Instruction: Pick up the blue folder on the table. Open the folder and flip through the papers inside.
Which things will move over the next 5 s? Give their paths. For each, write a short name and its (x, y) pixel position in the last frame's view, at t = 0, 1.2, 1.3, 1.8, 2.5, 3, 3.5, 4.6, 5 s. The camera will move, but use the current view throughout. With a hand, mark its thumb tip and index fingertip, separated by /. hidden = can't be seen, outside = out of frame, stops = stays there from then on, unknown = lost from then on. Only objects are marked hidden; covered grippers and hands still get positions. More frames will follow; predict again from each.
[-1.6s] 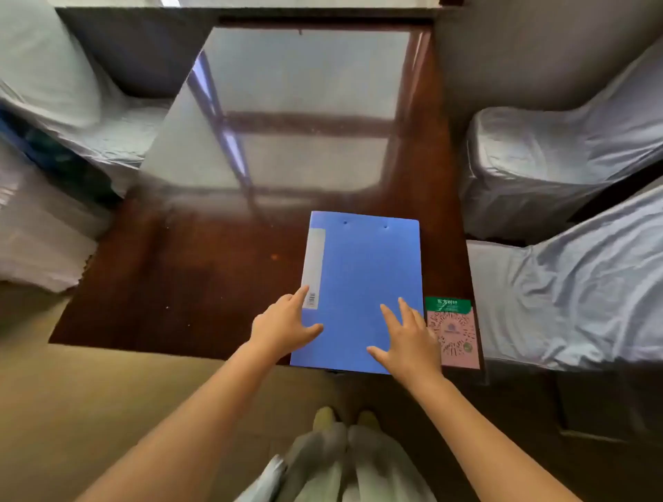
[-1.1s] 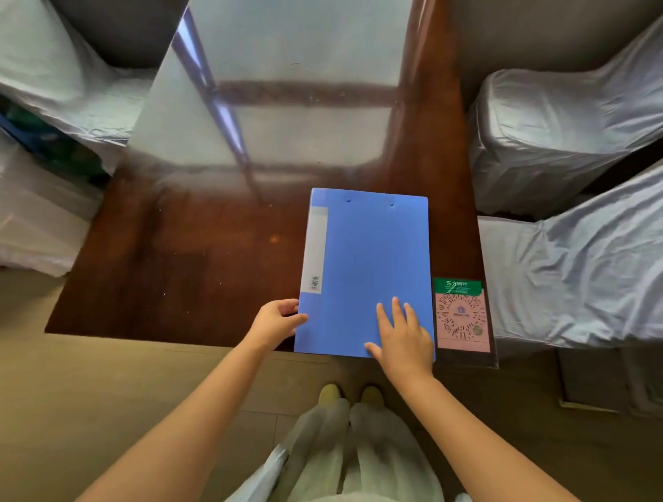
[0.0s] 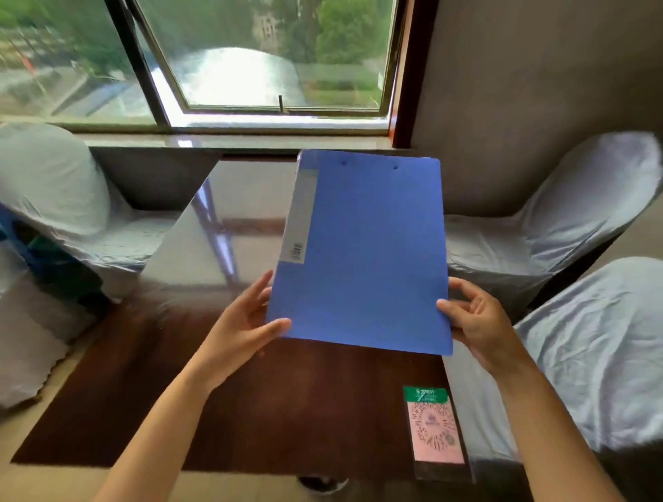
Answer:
blue folder: (363, 252) (306, 249) (291, 245) (283, 246) (281, 243) (304, 255) (290, 253) (285, 246) (279, 241)
clipped paper menu pages: hidden (395, 248) (390, 245) (390, 250) (371, 249) (349, 256) (337, 256) (327, 246) (319, 239)
left hand: (289, 324)/(274, 266) (277, 322)/(285, 339) (278, 323)/(282, 345) (280, 345)/(281, 332) (295, 348)/(298, 336) (309, 355)/(310, 332) (292, 351)/(290, 325) (284, 348)/(279, 323) (285, 336)/(276, 314)
right hand: (433, 299)/(429, 280) (478, 295)/(473, 264) (472, 305)/(471, 261) (449, 312)/(463, 270) (309, 300)/(313, 304) (317, 274)/(294, 253) (463, 349)/(458, 296) (466, 307)/(465, 302) (464, 271)/(473, 243)

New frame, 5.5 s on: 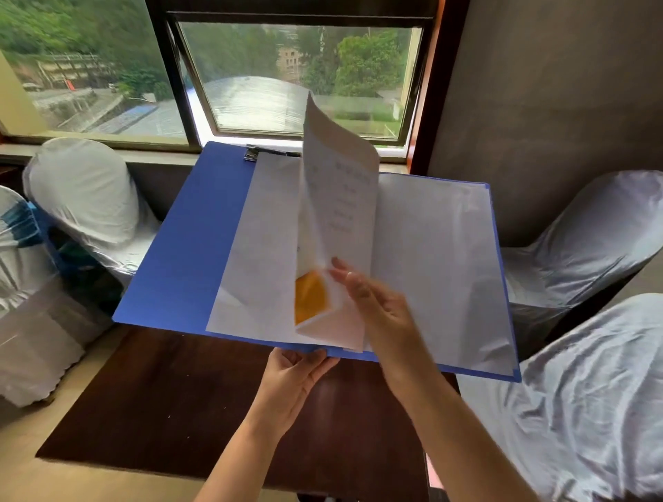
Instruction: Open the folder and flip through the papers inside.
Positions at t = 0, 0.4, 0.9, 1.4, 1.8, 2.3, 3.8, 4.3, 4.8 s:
blue folder: (326, 264) (331, 267) (320, 266) (324, 261) (319, 262) (329, 269) (317, 266) (319, 237) (389, 275)
clipped paper menu pages: (357, 254) (370, 261) (360, 264) (361, 261) (361, 260) (369, 257) (355, 265) (362, 243) hidden
left hand: (324, 349)/(323, 323) (327, 355)/(329, 328) (316, 358)/(308, 336) (315, 357)/(310, 335) (313, 355)/(306, 336) (331, 361)/(323, 332) (307, 358)/(301, 334) (306, 351)/(309, 329) (290, 324)/(310, 319)
right hand: (339, 276)/(320, 270) (349, 318)/(348, 277) (470, 342)/(486, 287) (490, 338)/(491, 334) (515, 301)/(506, 280) (371, 310)/(410, 253) (492, 354)/(488, 315) (477, 344)/(481, 306) (471, 341)/(464, 302)

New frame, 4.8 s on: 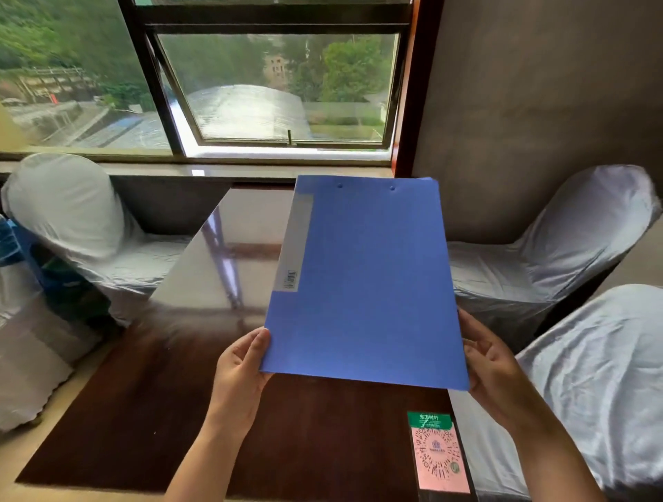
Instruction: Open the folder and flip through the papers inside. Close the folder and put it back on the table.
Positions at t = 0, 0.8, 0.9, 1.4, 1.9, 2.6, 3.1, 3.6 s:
blue folder: (365, 279) (350, 363) (345, 379) (342, 397) (342, 398) (347, 406) stops
left hand: (267, 333)/(287, 327) (279, 417)/(289, 404) (276, 437)/(288, 421) (282, 463)/(271, 429) outside/(313, 458) outside/(319, 473) outside/(319, 473) outside/(321, 471)
right hand: (447, 341)/(440, 302) (413, 404)/(407, 388) (406, 423)/(399, 410) (403, 452)/(409, 425) outside/(373, 447) outside/(388, 473) stops

